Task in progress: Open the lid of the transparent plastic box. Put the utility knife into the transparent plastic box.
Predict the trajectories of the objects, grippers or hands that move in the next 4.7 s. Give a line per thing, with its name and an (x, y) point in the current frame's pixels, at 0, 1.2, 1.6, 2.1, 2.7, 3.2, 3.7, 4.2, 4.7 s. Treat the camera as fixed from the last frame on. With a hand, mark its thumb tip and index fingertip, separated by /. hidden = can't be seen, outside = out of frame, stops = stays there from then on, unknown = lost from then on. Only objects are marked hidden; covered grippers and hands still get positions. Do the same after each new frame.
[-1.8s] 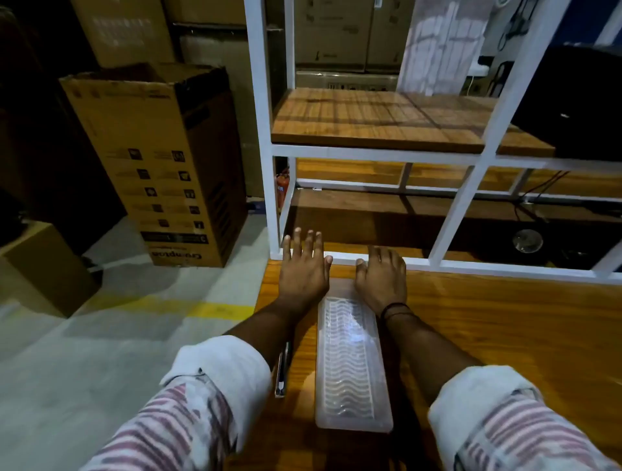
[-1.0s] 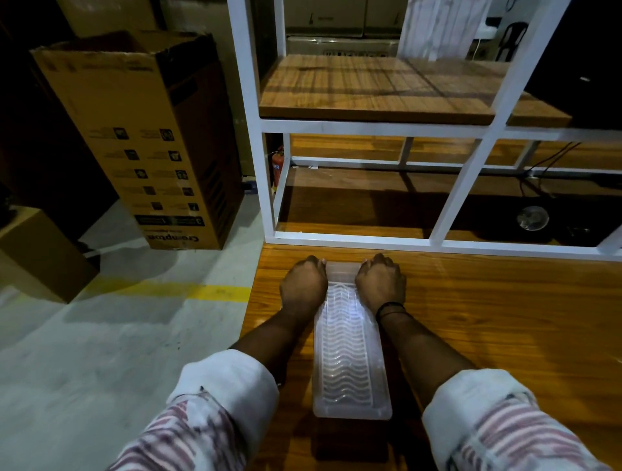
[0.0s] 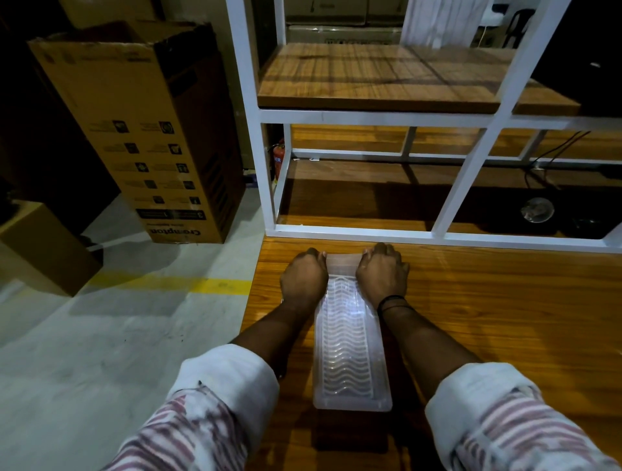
transparent plastic box lid: (350, 326) (350, 326) (349, 326) (351, 328) (351, 332) (360, 324) (414, 334) stops
left hand: (323, 249)/(318, 260) (324, 311)/(319, 311) (327, 314)/(325, 305) (310, 307)/(326, 316) (312, 315)/(321, 316) (329, 324)/(332, 314) (328, 327)/(324, 311) (328, 327)/(324, 313) (318, 322)/(315, 317)
right hand: (367, 251)/(376, 252) (361, 304)/(378, 308) (361, 307)/(380, 290) (299, 390)/(341, 320) (311, 398)/(341, 321) (328, 350)/(356, 305) (427, 332)/(424, 311) (438, 352)/(443, 331) (433, 360)/(442, 343)

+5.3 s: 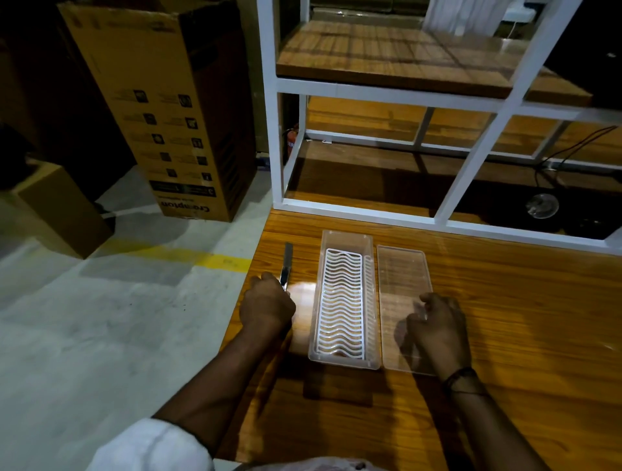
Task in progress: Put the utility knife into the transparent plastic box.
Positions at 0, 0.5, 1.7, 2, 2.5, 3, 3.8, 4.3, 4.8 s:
silver utility knife: (284, 283) (289, 282) (367, 272) (365, 274) (363, 268) (362, 268) (358, 267) (357, 265) (355, 263)
left hand: (287, 292)/(270, 284) (287, 295)/(277, 290) (373, 323)/(362, 257) (362, 340)/(364, 258) (364, 326)/(360, 251) (361, 325)/(360, 251) (359, 320)/(352, 246) stops
right hand: (414, 316)/(421, 299) (406, 307)/(410, 289) (369, 248)/(362, 250) (367, 244)/(362, 239) (363, 248)/(365, 226) (362, 255)/(368, 224) (359, 267)/(369, 229) (354, 273)/(366, 232) (353, 282)/(362, 239)

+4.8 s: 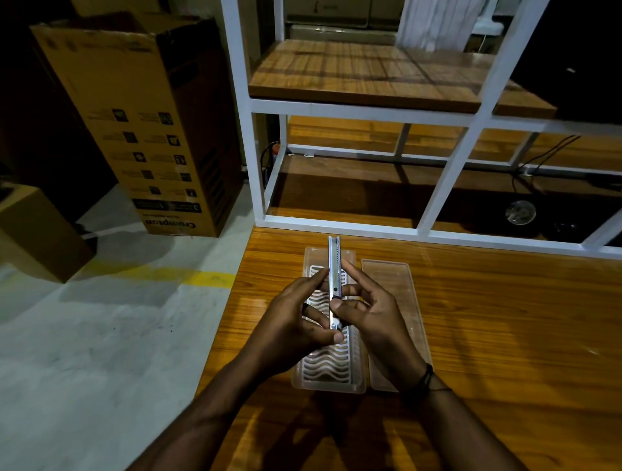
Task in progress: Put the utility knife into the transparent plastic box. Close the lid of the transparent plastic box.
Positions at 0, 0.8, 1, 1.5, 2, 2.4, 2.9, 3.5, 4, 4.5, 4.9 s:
silver utility knife: (335, 284) (332, 286) (334, 287) (328, 292) (326, 296) (326, 301) (321, 309) (325, 307) (326, 307) (325, 316) (325, 316)
left hand: (339, 340)/(331, 263) (338, 338)/(329, 269) (339, 339)/(332, 271) (316, 281)/(323, 277) (324, 280)/(323, 281) (309, 287)/(304, 278) (300, 305)/(303, 299) stops
right hand: (334, 304)/(341, 259) (332, 305)/(334, 279) (333, 305)/(332, 278) (330, 309)/(332, 280) (329, 314)/(331, 282) (322, 312)/(327, 289) (319, 327)/(315, 318) (322, 331)/(318, 318) (331, 331)/(326, 329) (373, 328)/(416, 316) (383, 322)/(416, 307)

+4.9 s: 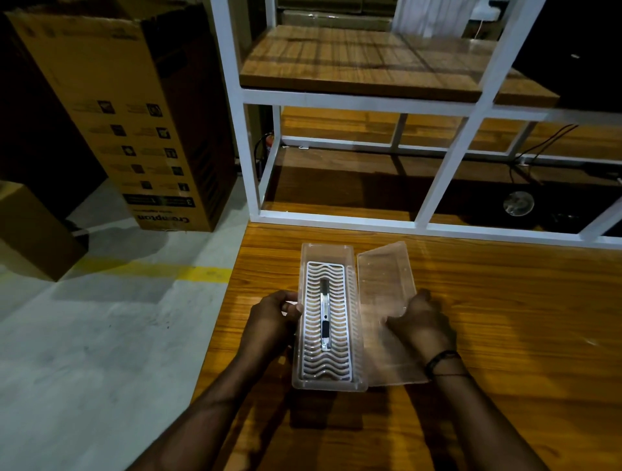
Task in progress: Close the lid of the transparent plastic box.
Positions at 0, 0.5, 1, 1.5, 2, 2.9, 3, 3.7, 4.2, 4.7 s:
transparent plastic box lid: (393, 315) (378, 305) (335, 312) (327, 312) (327, 311) (327, 314) (327, 315) (328, 314) stops
left hand: (301, 303)/(303, 299) (299, 306)/(299, 288) (299, 307)/(298, 280) (299, 302)/(307, 290) (298, 300)/(303, 296) (300, 371)/(297, 346) (298, 371)/(297, 347) (299, 312)/(298, 318) (302, 276)/(305, 288) (304, 272)/(295, 254)
right hand: (383, 317)/(415, 302) (365, 295)/(363, 285) (304, 308)/(336, 286) (305, 325)/(334, 288) (316, 318)/(335, 288) (359, 395)/(355, 364) (361, 394)/(355, 364) (356, 314)/(356, 324) (354, 282)/(356, 293) (349, 272)/(354, 256)

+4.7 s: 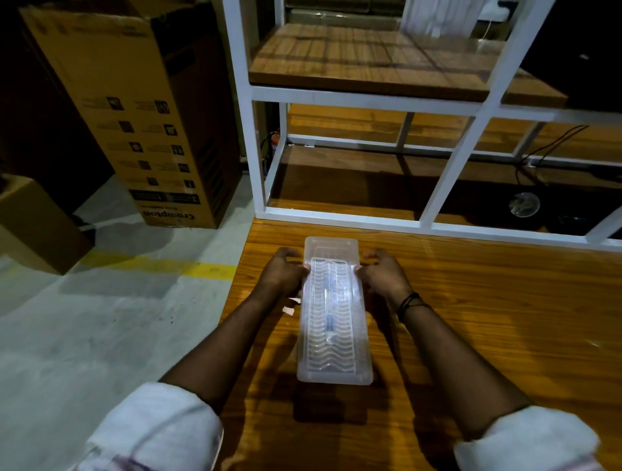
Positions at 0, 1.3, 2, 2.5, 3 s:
left hand: (309, 268)/(300, 250) (310, 263)/(306, 234) (306, 358)/(310, 268) (307, 351)/(311, 267) (308, 353)/(311, 287)
right hand: (353, 269)/(358, 253) (355, 269)/(358, 250) (340, 346)/(348, 274) (337, 348)/(348, 270) (335, 347)/(350, 285)

